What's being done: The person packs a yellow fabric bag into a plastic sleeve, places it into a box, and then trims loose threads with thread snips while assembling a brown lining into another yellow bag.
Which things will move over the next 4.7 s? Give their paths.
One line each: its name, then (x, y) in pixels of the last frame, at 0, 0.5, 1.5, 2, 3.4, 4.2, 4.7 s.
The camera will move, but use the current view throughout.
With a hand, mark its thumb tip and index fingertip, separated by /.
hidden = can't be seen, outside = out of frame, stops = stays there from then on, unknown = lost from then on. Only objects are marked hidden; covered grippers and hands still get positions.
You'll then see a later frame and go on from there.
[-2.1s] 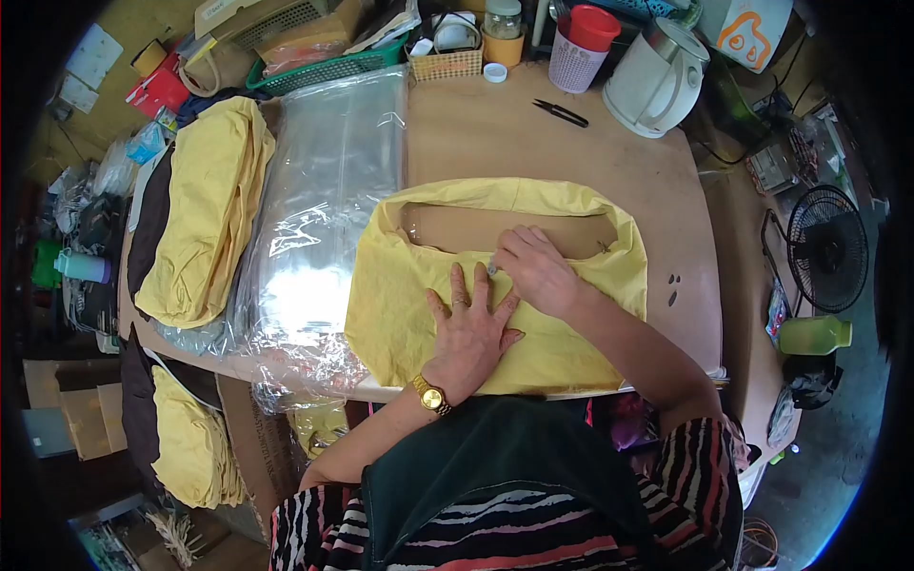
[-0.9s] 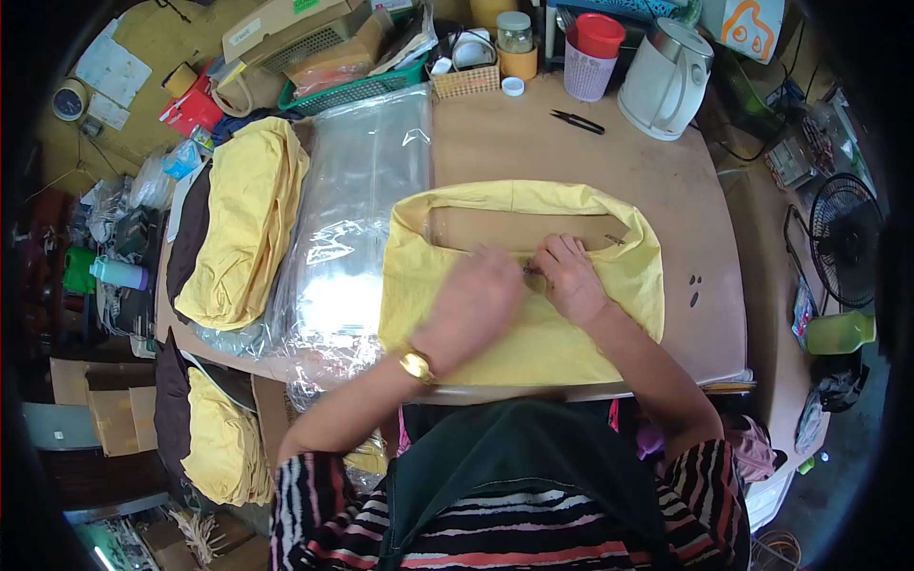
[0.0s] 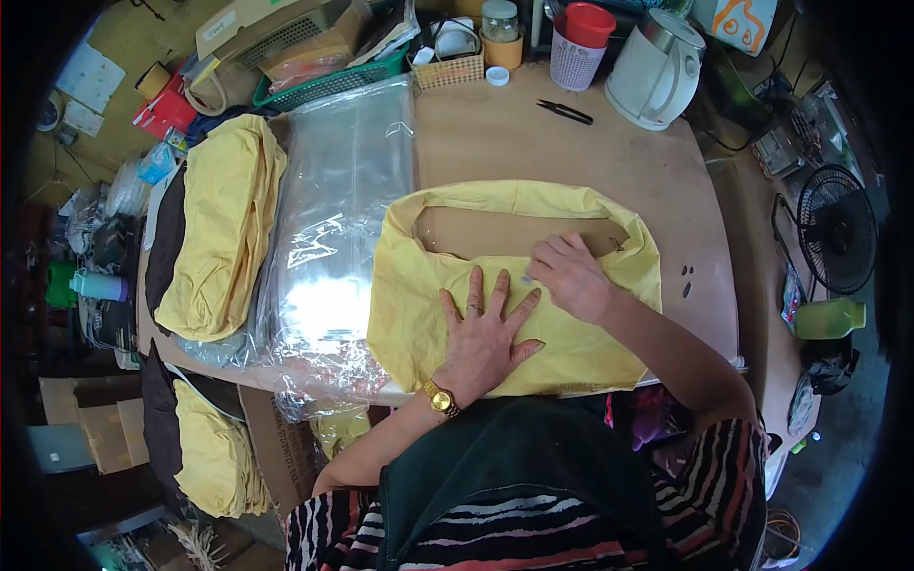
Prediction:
yellow fabric shoulder bag: (517, 307) (518, 307) (521, 299) (521, 309) (527, 267) (530, 298) (516, 276)
small grey cloth scrap: (530, 273) (510, 271) (558, 231) (521, 283) (456, 95) stops
left hand: (539, 345)/(535, 292) (538, 345)/(533, 294) (509, 305)/(513, 275) (509, 321)/(514, 287) (425, 219)/(414, 204) (485, 281)/(471, 219) (626, 274)/(639, 239)
right hand: (538, 281)/(535, 275) (524, 276)/(521, 270) (568, 242)/(573, 234) (534, 276)/(531, 279) (620, 218)/(636, 199) (608, 272)/(644, 230) (580, 332)/(614, 283)

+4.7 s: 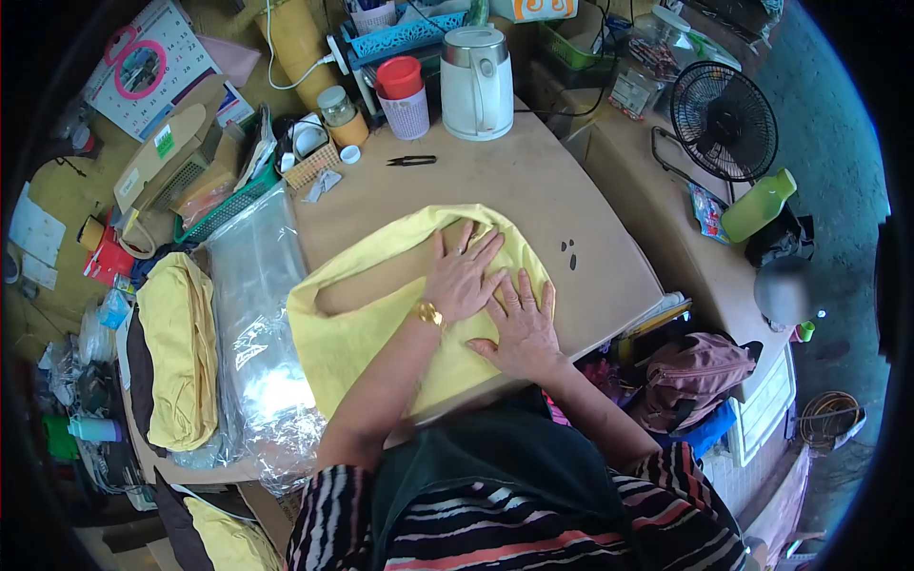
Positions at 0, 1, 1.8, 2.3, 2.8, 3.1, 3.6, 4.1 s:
yellow fabric shoulder bag: (414, 317) (420, 285) stops
clear plastic sleeve: (264, 328) (245, 360) (259, 343) (258, 347) (261, 348) (265, 373) (222, 535) (297, 457)
left hand: (500, 275)/(501, 240) (248, 456)/(237, 451) (247, 401)/(243, 389) (243, 421)/(232, 410) (272, 456)/(269, 440) (288, 481)/(290, 457) unknown
right hand: (473, 342)/(490, 288) (260, 432)/(241, 412) (310, 487)/(295, 482) (257, 431)/(224, 394) (261, 434)/(232, 394) (259, 430)/(232, 385) (247, 418)/(233, 376) (313, 390)/(314, 394)

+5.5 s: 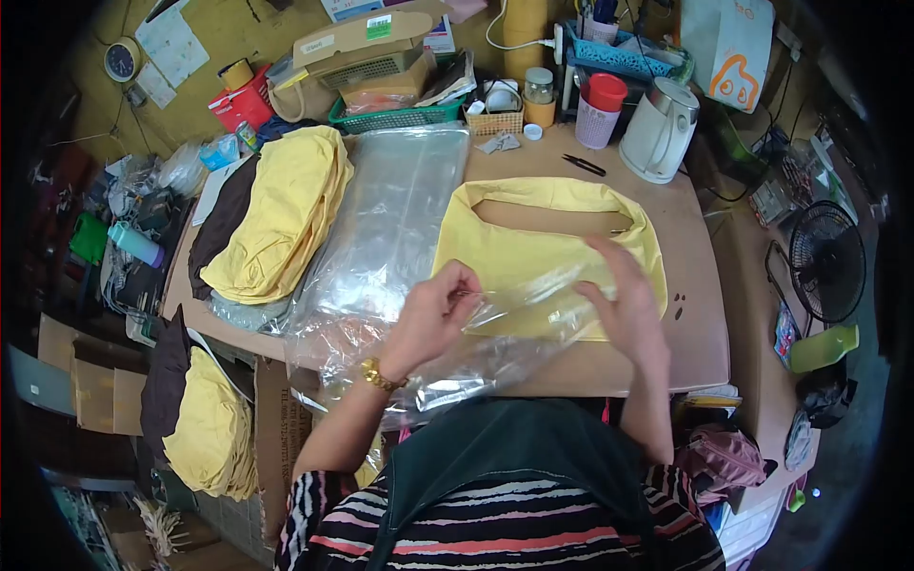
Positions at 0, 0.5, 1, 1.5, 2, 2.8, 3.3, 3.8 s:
clear plastic sleeve: (493, 335) (476, 330) stops
left hand: (472, 303)/(471, 292) (464, 306)/(464, 296) (455, 276)/(462, 290) (455, 276)/(457, 306) (465, 284)/(475, 311) (458, 282)/(467, 290) (468, 298)/(460, 310) (472, 317)/(466, 331)
right hand: (580, 292)/(592, 244) (486, 310)/(497, 303) (488, 292)/(493, 299) (493, 290)/(501, 306) (468, 294)/(476, 298) (493, 287)/(495, 294) (498, 282)/(493, 285) (512, 272)/(507, 287)

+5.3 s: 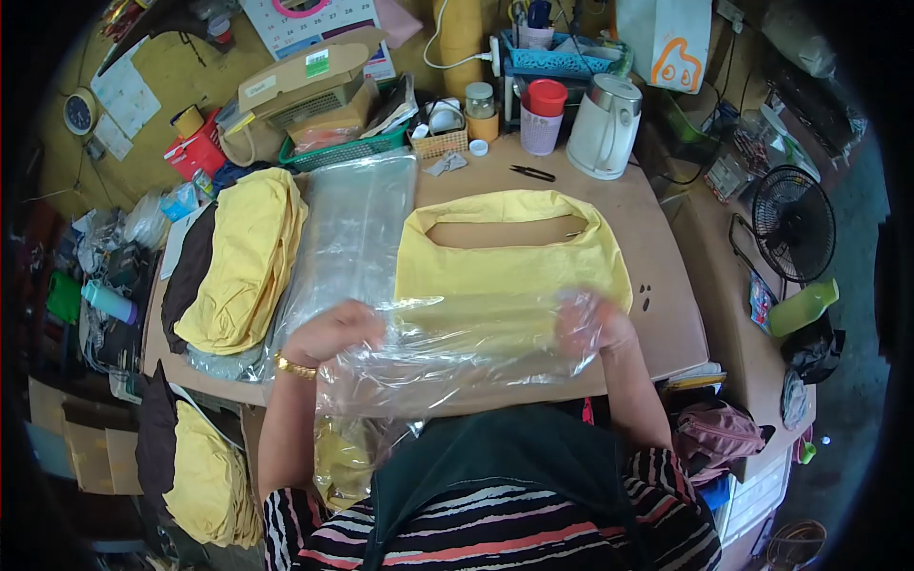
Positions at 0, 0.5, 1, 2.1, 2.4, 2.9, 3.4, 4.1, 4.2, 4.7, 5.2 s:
clear plastic sleeve: (464, 350) (410, 353) (399, 334) (469, 341) (415, 343) (413, 342) (429, 341) (478, 279) (420, 179) (451, 220) (484, 221)
left hand: (372, 324)/(374, 328) (320, 253)/(339, 258) (306, 263)/(322, 267) (370, 323)/(386, 321) (321, 265)/(335, 265) (309, 273)/(332, 278) (303, 280)/(326, 277) (343, 367)/(358, 312) (249, 288)/(269, 252) (479, 298)/(452, 276) (500, 309)/(472, 290)
right hand: (585, 304)/(576, 312) (540, 389)/(541, 378) (521, 388)/(520, 380) (602, 269)/(590, 256) (550, 323)/(542, 322) (557, 318)/(540, 327) (556, 353)/(527, 339) (667, 250)/(628, 246) (629, 213)/(603, 194) (561, 313)/(579, 275) (612, 357)/(600, 332)

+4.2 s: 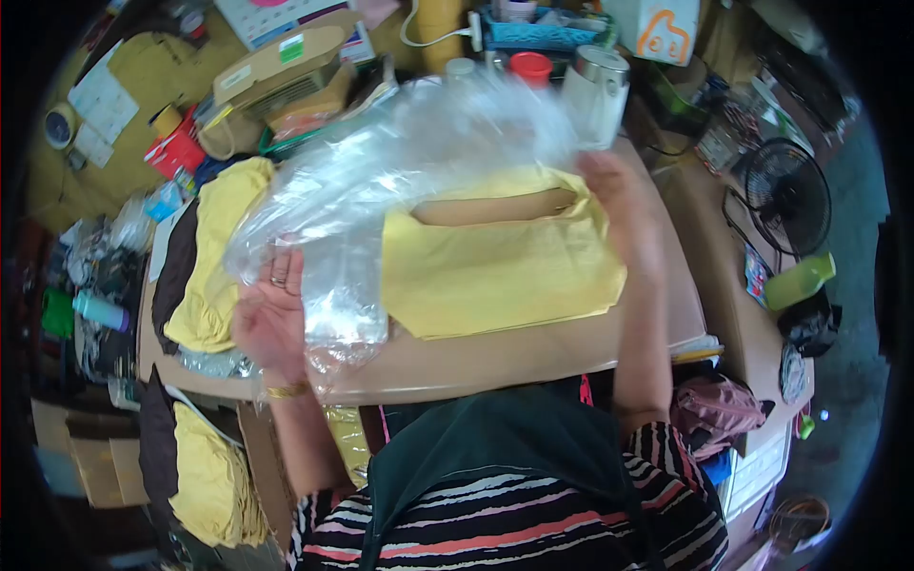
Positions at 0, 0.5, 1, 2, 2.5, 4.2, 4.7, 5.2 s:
yellow fabric shoulder bag: (501, 263) (516, 263) (501, 262) (469, 279) (495, 217) (495, 299) (520, 292) (579, 246)
clear plastic sleeve: (400, 157) (435, 197) (470, 197) (335, 262) (335, 242) (502, 275) (542, 284) (571, 260)
left hand: (231, 282)/(249, 244) (467, 277)/(439, 255) (490, 287)/(460, 268) (280, 312)/(273, 306) (321, 276)/(324, 193) (524, 196)/(499, 159) (626, 230)/(625, 234) (577, 311)/(576, 236)
right hand: (620, 183)/(592, 164) (554, 289)/(570, 249) (607, 332)/(594, 307) (455, 266)/(441, 255) (549, 220)/(541, 193) (430, 288)/(430, 224) (521, 220)/(489, 197) (530, 235)/(535, 197)

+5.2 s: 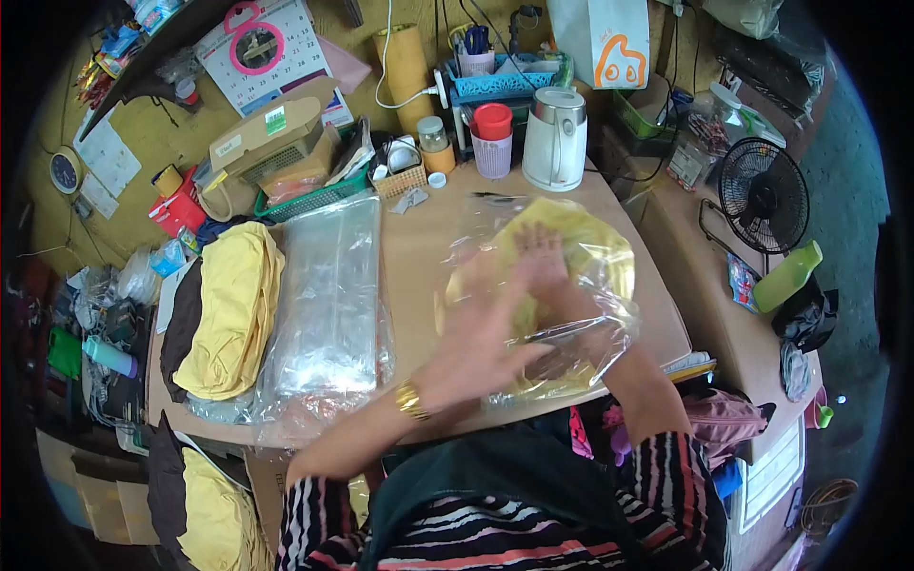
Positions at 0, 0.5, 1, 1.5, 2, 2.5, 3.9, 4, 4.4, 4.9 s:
yellow fabric shoulder bag: (550, 285) (537, 270) (542, 283) (519, 335) (491, 325) (506, 295) (362, 246) (356, 277) (384, 334) (390, 343)
clear plastic sleeve: (546, 300) (540, 299) (561, 306) (553, 336) (522, 337) (533, 309) (453, 218) (436, 242) (468, 309) (447, 316)
left hand: (535, 347)/(523, 279) (494, 388)/(471, 341) (512, 403)/(522, 400) (453, 380)/(462, 378) (452, 374)/(457, 365) (454, 378)/(464, 372) (261, 304)/(267, 294) (295, 355)/(295, 348) (363, 357)/(332, 321) (322, 263)/(315, 258)
right hand: (504, 281)/(506, 244) (460, 267)/(480, 229) (481, 330)/(475, 281) (491, 315)/(485, 266) (471, 291)/(483, 248) (436, 353)/(418, 319) (639, 168)/(632, 194) (611, 239)/(609, 259) (529, 306)/(539, 272) (548, 247)/(583, 216)

